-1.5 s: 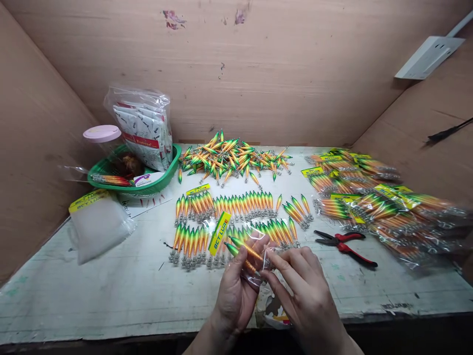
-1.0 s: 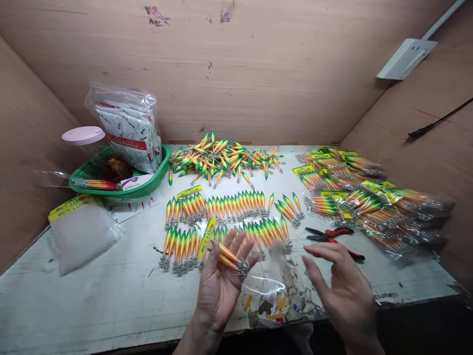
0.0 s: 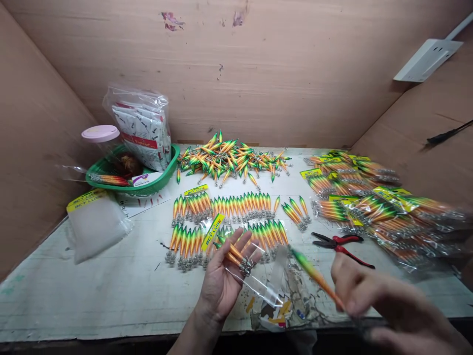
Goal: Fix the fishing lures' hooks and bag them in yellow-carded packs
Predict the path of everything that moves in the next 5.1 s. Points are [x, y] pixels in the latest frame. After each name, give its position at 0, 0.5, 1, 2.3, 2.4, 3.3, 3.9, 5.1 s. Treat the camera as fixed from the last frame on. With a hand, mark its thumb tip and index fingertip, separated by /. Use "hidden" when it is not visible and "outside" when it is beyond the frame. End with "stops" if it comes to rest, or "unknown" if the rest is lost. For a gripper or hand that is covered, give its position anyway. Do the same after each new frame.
green and orange squid lure: [319, 280] [257, 249] [235, 248] hidden hidden hidden hidden hidden
green and orange squid lure: [283, 234] [283, 234] [282, 235] [256, 254] [252, 253] [233, 244] hidden hidden
green and orange squid lure: [277, 234] [277, 234] [277, 234] [277, 234] [277, 234] [278, 236] [317, 252] [258, 252]
left hand: [231, 240]/[240, 230] [243, 243]/[255, 235] [230, 241]/[233, 231] [240, 248]/[245, 235] [235, 246]/[240, 234] [227, 242]/[231, 231] [233, 244]/[236, 231] [242, 251]/[249, 242]
right hand: [366, 328]/[347, 313] [281, 277]/[266, 266] [294, 253]/[288, 246] [291, 265]/[291, 254] [310, 254]/[311, 241] [293, 255]/[284, 246] [346, 288]/[336, 276] [286, 267]/[282, 270]

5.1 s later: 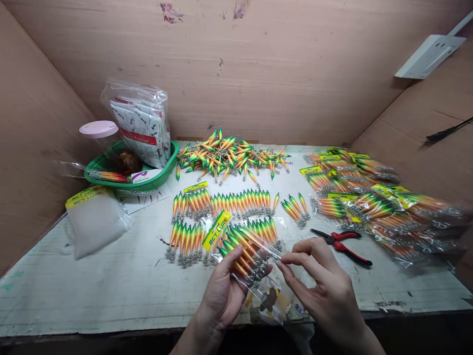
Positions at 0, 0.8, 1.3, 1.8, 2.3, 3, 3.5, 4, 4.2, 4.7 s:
clear lure bag with yellow header card: [241, 256] [222, 199] stops
clear lure bag with yellow header card: [96, 221] [96, 221] [93, 220] [33, 222] [213, 249] [214, 243] [217, 243] [222, 244] [227, 245] [227, 250]
green and orange squid lure: [273, 231] [273, 231] [273, 231] [273, 231] [273, 231] [286, 232] [290, 234] [261, 267] [246, 251] [222, 247]
left hand: [242, 246]/[249, 237] [191, 206]/[202, 203] [91, 220]/[66, 229] [57, 222]/[52, 226] [237, 262]/[231, 256] [226, 243]/[218, 240] [228, 242]/[221, 240] [237, 247]/[231, 244] [243, 254]/[240, 243] [229, 245]/[239, 239]
right hand: [285, 261]/[282, 264] [235, 195]/[235, 200] [238, 204]/[236, 201] [267, 235]/[266, 231] [260, 273]/[256, 275] [294, 249]/[289, 247] [293, 252]/[291, 252] [288, 297]/[272, 297] [273, 280]/[256, 270] [266, 283]/[253, 271]

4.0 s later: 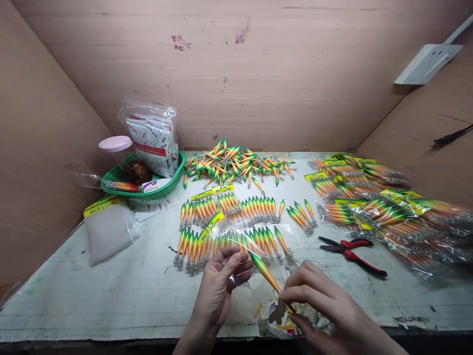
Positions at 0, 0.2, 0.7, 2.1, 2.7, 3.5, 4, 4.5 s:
clear lure bag with yellow header card: [229, 252] [234, 254] [233, 258] [240, 259] [244, 262] [233, 261] [237, 263] [235, 260]
green and orange squid lure: [268, 275] [252, 258] [229, 255] [229, 264] [238, 268] [223, 264] [232, 266] [230, 264]
green and orange squid lure: [282, 241] [282, 241] [282, 241] hidden [245, 259] [227, 259] [236, 260] [234, 258]
green and orange squid lure: hidden hidden [272, 241] [272, 241] [272, 241] [293, 250] [245, 251] [243, 252]
left hand: [243, 255]/[237, 252] [250, 262]/[246, 251] [235, 253]/[245, 247] [228, 244]/[240, 234] [242, 252]/[254, 244] [225, 245]/[233, 236] [236, 248]/[247, 239] [232, 247]/[240, 236]
right hand: [296, 307]/[280, 306] [280, 289]/[263, 279] [273, 292]/[260, 280] unknown

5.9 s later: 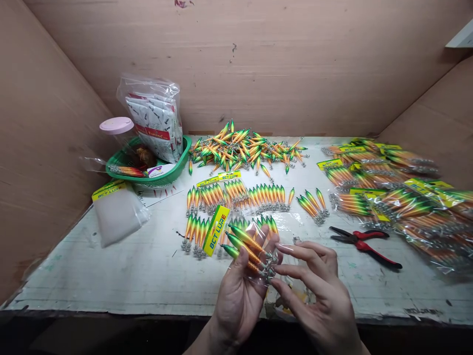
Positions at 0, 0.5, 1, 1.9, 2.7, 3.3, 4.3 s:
clear lure bag with yellow header card: [244, 250] [246, 248] [246, 251] [248, 258] [251, 298] stops
red and black pliers: [358, 239] [358, 239] [358, 239] [358, 239] [358, 239] [367, 241] [341, 298]
green and orange squid lure: [241, 258] [244, 259] [245, 260] [252, 272] hidden hidden hidden
green and orange squid lure: [251, 244] [251, 243] [252, 242] [268, 266] [274, 278] [291, 261] [290, 270]
left hand: [244, 244]/[256, 228] [247, 245]/[258, 230] [248, 246]/[255, 226] [242, 250]/[244, 235] [255, 305]/[260, 299] [301, 262]/[298, 263] [299, 277]/[302, 263]
right hand: [279, 276]/[276, 271] [285, 273]/[278, 266] [283, 270]/[280, 263] [304, 276]/[299, 270] [302, 268]/[303, 274] [362, 245]/[368, 246] [346, 311]/[348, 323]

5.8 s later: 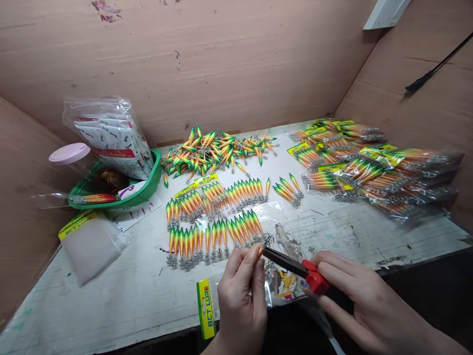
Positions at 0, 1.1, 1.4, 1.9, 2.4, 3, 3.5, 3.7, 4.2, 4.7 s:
clear lure bag with yellow header card: [231, 298] [231, 298] [231, 298] [231, 298] [225, 317] [220, 314] [214, 256] [220, 253] stops
red and black pliers: [312, 275] [312, 242] [316, 228] stops
green and orange squid lure: [258, 256] [243, 250] [247, 253] [272, 257] [245, 306] outside [253, 263] [231, 253] [232, 246] [234, 252]
left hand: [261, 264]/[270, 246] [246, 250]/[250, 236] [251, 254]/[248, 245] [241, 307]/[242, 312] [243, 321]/[250, 320] [215, 306]/[236, 285] [212, 248]/[227, 233] [223, 248]/[237, 232] [224, 247]/[236, 233] [216, 243]/[236, 233]
right hand: [315, 288]/[319, 298] [313, 252]/[315, 256] [304, 233]/[307, 222] [287, 244]/[277, 241] [258, 290]/[252, 289] [263, 326]/[249, 320] [285, 289]/[264, 279] [271, 274]/[244, 265] [264, 265]/[253, 254] [267, 269]/[254, 262]

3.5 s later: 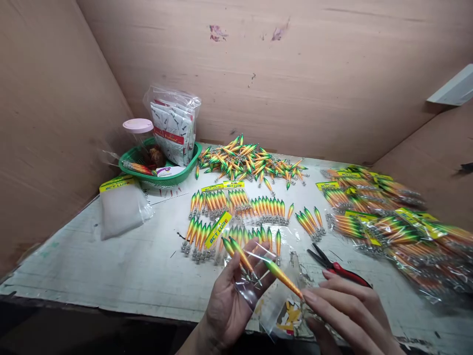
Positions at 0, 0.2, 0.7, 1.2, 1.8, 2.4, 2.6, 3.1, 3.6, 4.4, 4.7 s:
clear lure bag with yellow header card: [242, 258] [248, 256] [247, 253] [250, 256] [254, 262] [255, 266] [256, 263] [256, 266] [256, 268] [263, 266] [263, 264]
green and orange squid lure: [285, 279] [262, 261] [259, 255] [258, 262] [262, 258] [262, 261] [265, 260] [266, 266] [265, 268] [267, 259] [266, 257]
left hand: [240, 250]/[256, 241] [249, 254]/[265, 244] [249, 253]/[263, 244] [242, 247]/[259, 244] [252, 256]/[261, 246] [252, 256]/[260, 247] [254, 256]/[261, 246] [248, 252]/[260, 246] [251, 253]/[260, 245] [258, 258]/[278, 259] [260, 266]/[273, 260]
right hand: [312, 318]/[303, 297] [298, 297]/[278, 277] [289, 285]/[283, 270] [289, 292]/[280, 279] [292, 289]/[283, 283] [292, 285]/[293, 289] [295, 282]/[291, 287] [302, 293]/[298, 295] [295, 299]/[288, 295] [296, 292]/[296, 289] [295, 288]/[295, 285]

